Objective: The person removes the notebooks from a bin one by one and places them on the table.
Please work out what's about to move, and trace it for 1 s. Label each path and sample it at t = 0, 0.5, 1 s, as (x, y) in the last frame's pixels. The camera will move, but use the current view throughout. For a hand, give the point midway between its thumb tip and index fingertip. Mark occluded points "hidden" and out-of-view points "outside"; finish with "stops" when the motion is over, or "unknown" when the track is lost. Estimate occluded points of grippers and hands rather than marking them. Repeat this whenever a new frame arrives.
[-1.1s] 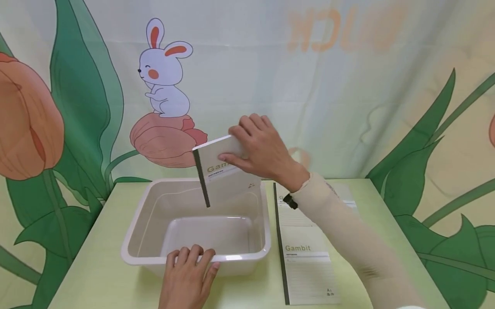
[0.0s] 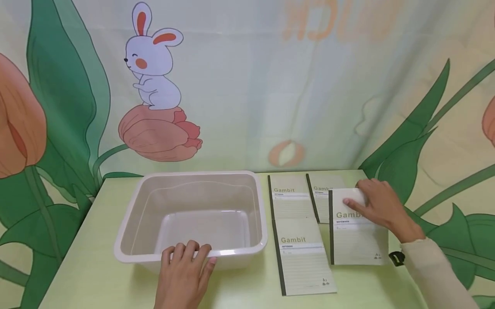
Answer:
white Gambit notebook: (358, 227) (355, 247) (352, 253)
right hand: (335, 194) (325, 208) (321, 212)

